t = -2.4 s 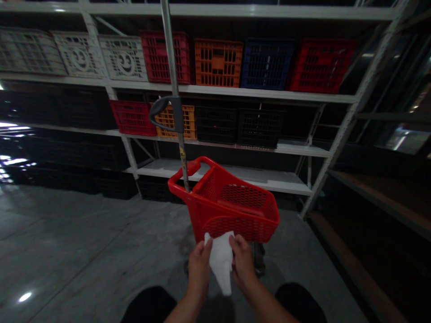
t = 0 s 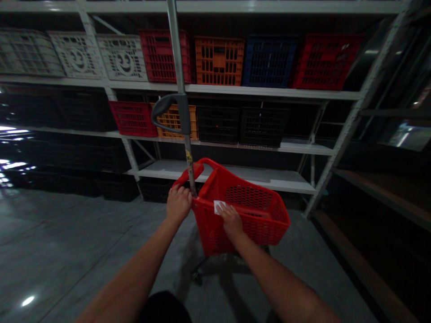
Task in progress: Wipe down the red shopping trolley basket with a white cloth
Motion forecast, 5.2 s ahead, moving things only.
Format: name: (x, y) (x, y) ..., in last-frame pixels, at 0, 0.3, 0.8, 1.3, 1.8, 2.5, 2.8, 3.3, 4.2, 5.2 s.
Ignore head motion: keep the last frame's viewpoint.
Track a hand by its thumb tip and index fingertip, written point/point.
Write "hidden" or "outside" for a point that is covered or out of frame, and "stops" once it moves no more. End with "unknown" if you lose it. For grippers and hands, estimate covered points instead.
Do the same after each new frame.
red shopping trolley: (234, 210) (236, 210) (236, 209) (236, 209) (236, 211) (233, 208) (231, 206) (230, 205) (228, 204) (221, 206)
white cloth: (220, 207) (212, 202) (215, 203) (258, 213) (240, 213) (259, 220) (269, 224) (280, 231) (276, 228) (257, 241)
left hand: (192, 193)/(191, 194) (194, 194)/(192, 195) (197, 196)/(196, 199) (197, 197)/(195, 198) (195, 199)/(194, 201) (244, 217)/(239, 215) (241, 216)/(234, 216) (235, 213)/(228, 214) (233, 215)/(227, 215) (235, 224)/(232, 222)
right hand: (224, 215)/(215, 205) (217, 211)/(209, 201) (219, 212)/(212, 201) (260, 224)/(252, 211) (244, 223)/(236, 211) (263, 231)/(255, 218) (275, 237)/(266, 224) (284, 243)/(278, 228) (289, 238)/(278, 229) (264, 257)/(253, 246)

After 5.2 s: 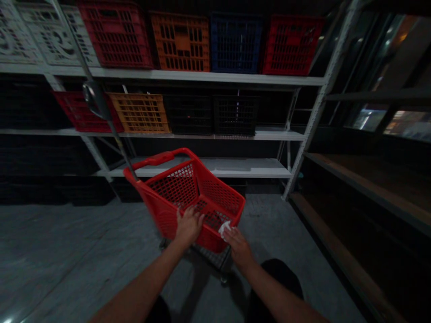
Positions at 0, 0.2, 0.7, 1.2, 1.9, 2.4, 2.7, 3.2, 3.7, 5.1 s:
red shopping trolley: (189, 200) (187, 200) (189, 197) (191, 196) (195, 197) (195, 201) (193, 206) (189, 206) (192, 204) (198, 204)
white cloth: (225, 229) (217, 230) (215, 228) (212, 228) (226, 218) (215, 231) (240, 209) (218, 223) (209, 236) (209, 220)
left hand: (203, 216)/(202, 214) (211, 226)/(211, 228) (208, 225)/(209, 231) (209, 225)/(210, 229) (200, 228)/(200, 234) (193, 237)/(193, 243) (178, 240)/(180, 245) (211, 236)/(205, 242) (198, 238)/(191, 243) (189, 242)/(186, 246)
right hand: (231, 243)/(221, 234) (227, 240)/(217, 233) (221, 241)/(211, 233) (217, 244)/(207, 235) (233, 229)/(223, 222) (224, 243)/(214, 236) (249, 220)/(239, 210) (223, 225)/(217, 225) (214, 245)/(206, 246) (217, 229)/(208, 223)

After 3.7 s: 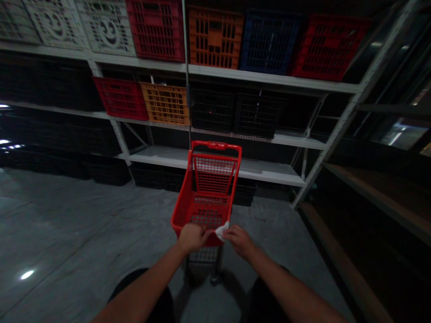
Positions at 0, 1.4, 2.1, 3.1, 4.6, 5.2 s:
red shopping trolley: (207, 196) (214, 197) (213, 197) (209, 199) (226, 200) (226, 200)
white cloth: (222, 231) (225, 215) (228, 207) (215, 219) (230, 208) (237, 205)
left hand: (212, 231)/(203, 234) (203, 232)/(200, 236) (214, 236)/(211, 238) (199, 245)/(197, 246) (208, 229)/(202, 228) (207, 229)/(201, 230)
right hand: (227, 240)/(219, 240) (232, 225)/(224, 217) (234, 217)/(227, 210) (222, 226)/(214, 222) (237, 218)/(228, 209) (239, 206)/(238, 205)

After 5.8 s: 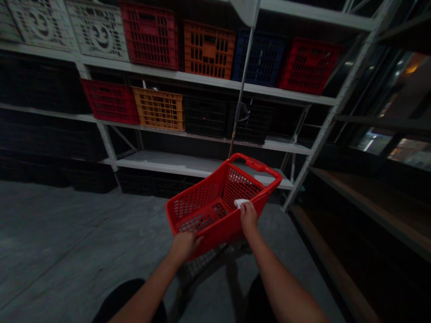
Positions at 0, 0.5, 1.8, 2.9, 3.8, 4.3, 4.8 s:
red shopping trolley: (220, 205) (218, 204) (197, 208) stops
white cloth: (241, 203) (229, 209) (245, 197) (256, 201) (257, 193) (248, 196) (238, 199)
left hand: (202, 236)/(195, 237) (196, 236)/(189, 239) (231, 208)/(223, 206) (228, 205)/(220, 209) (228, 208)/(220, 212) stops
right hand: (243, 206)/(240, 207) (232, 212)/(229, 213) (249, 200)/(245, 201) (259, 203)/(257, 203) (258, 189)/(257, 192) unknown

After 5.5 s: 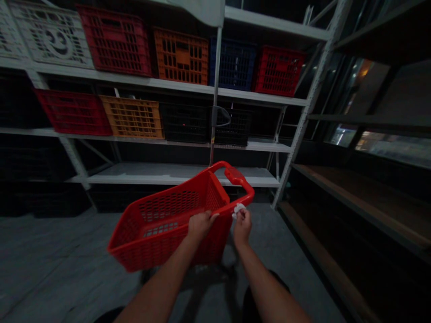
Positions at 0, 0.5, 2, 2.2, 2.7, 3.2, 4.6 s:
red shopping trolley: (183, 222) (181, 225) (185, 215) (182, 217) (178, 215) (178, 215) (185, 212)
white cloth: (238, 210) (251, 188) (222, 195) (224, 182) (215, 192) (213, 192) (224, 199)
left hand: (217, 214)/(209, 218) (213, 219)/(206, 224) (231, 223)/(219, 223) (227, 224)/(215, 225) (219, 228)/(207, 228) (218, 228)/(206, 228) (203, 224)/(192, 224)
right hand: (243, 213)/(240, 208) (254, 187)/(251, 188) (227, 192)/(224, 194) (228, 181)/(225, 183) (219, 190)/(215, 194) (218, 189)/(215, 192) (225, 202)/(222, 199)

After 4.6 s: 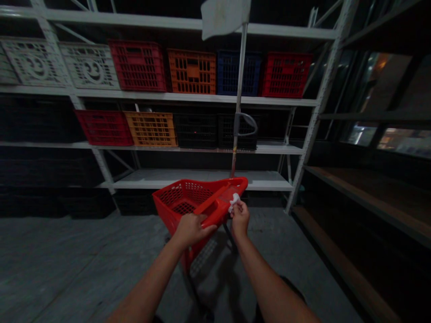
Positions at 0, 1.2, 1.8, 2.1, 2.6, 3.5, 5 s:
red shopping trolley: (199, 214) (196, 215) (195, 214) (194, 215) (192, 215) (186, 215) (192, 213)
white cloth: (234, 202) (239, 195) (231, 193) (223, 194) (233, 197) (225, 201) (238, 204)
left hand: (215, 225)/(205, 226) (192, 234)/(186, 234) (208, 221)/(194, 223) (207, 221)/(193, 224) (200, 223)/(186, 226) (195, 227)/(180, 229) (183, 220)/(172, 214)
right hand: (236, 205)/(233, 202) (241, 199)/(241, 196) (235, 196)/(232, 197) (227, 197)/(225, 198) (237, 196)/(235, 198) (225, 201)/(224, 200) (240, 205)/(238, 202)

